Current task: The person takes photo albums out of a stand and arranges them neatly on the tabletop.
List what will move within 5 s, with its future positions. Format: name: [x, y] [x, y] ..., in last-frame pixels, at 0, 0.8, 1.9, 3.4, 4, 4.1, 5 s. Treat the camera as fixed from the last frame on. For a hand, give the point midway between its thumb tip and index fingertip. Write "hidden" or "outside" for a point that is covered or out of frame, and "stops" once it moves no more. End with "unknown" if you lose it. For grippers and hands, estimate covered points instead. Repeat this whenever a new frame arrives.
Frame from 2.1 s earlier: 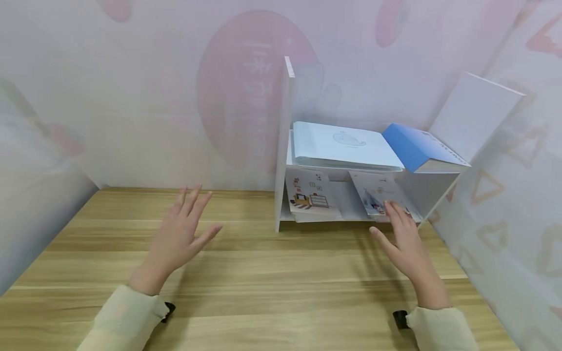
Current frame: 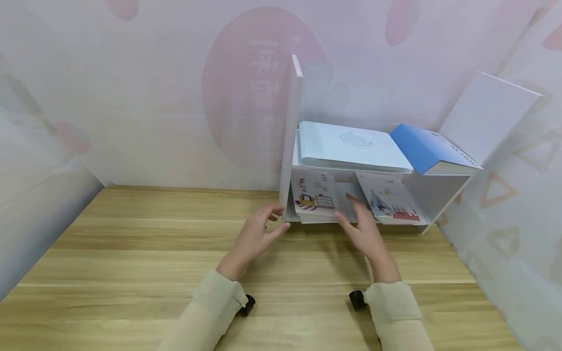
left hand: [280, 216] [287, 217] [291, 213] stops

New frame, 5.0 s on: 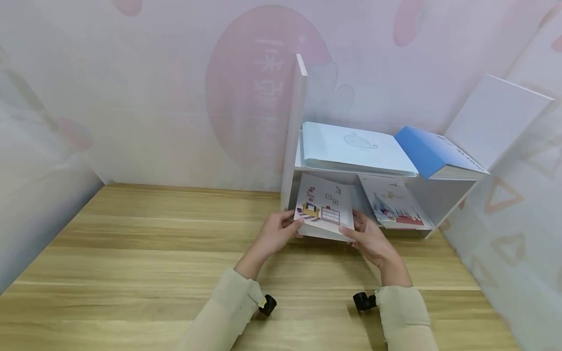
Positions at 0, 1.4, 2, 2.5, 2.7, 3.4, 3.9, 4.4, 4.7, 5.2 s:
stack of white albums with yellow armchair cover: [325, 205] [330, 202] [333, 206] [335, 210] [334, 214] [330, 229] [327, 245] [322, 251] [319, 253] [308, 252]
left hand: [293, 214] [295, 211] [297, 220] [297, 225] [295, 229] [290, 244] [288, 254] [285, 262] [281, 265] [271, 265]
right hand: [339, 218] [347, 212] [352, 220] [355, 224] [354, 227] [351, 242] [349, 255] [345, 261] [341, 262] [329, 261]

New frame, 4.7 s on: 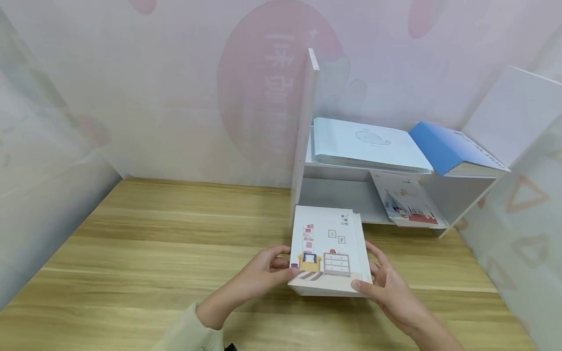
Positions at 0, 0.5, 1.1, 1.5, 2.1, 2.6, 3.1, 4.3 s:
stack of white albums with yellow armchair cover: [328, 249] [318, 248] [296, 243] [280, 244] [261, 240] [243, 243] [227, 246] [188, 263]
left hand: [291, 260] [280, 259] [259, 257] [241, 257] [222, 252] [204, 256] [187, 258] unknown
right hand: [351, 259] [339, 258] [316, 254] [300, 253] [282, 248] [265, 250] [250, 255] [212, 271]

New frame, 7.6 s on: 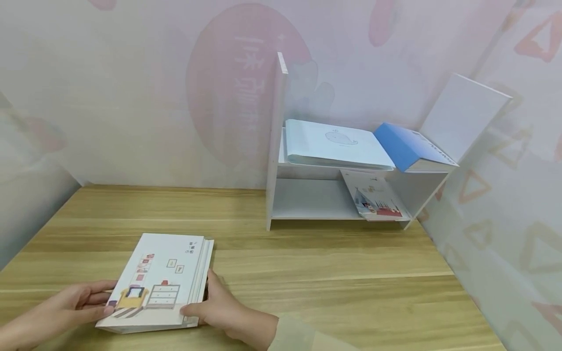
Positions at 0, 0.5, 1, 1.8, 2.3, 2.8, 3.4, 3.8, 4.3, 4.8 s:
right hand: [179, 286] [187, 288] [195, 289] [226, 264] [245, 251] [266, 239] [286, 231] [305, 222] [327, 213] [350, 206]

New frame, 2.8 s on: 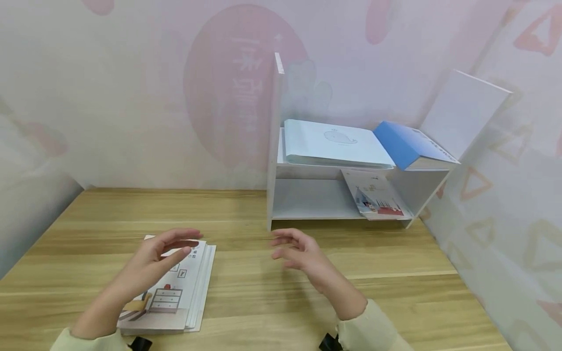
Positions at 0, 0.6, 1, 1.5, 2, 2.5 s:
left hand: [189, 240] [222, 239] [243, 235] [259, 227] [272, 219] [287, 218]
right hand: [266, 240] [287, 231] [305, 223] [327, 213] [351, 206] [369, 202]

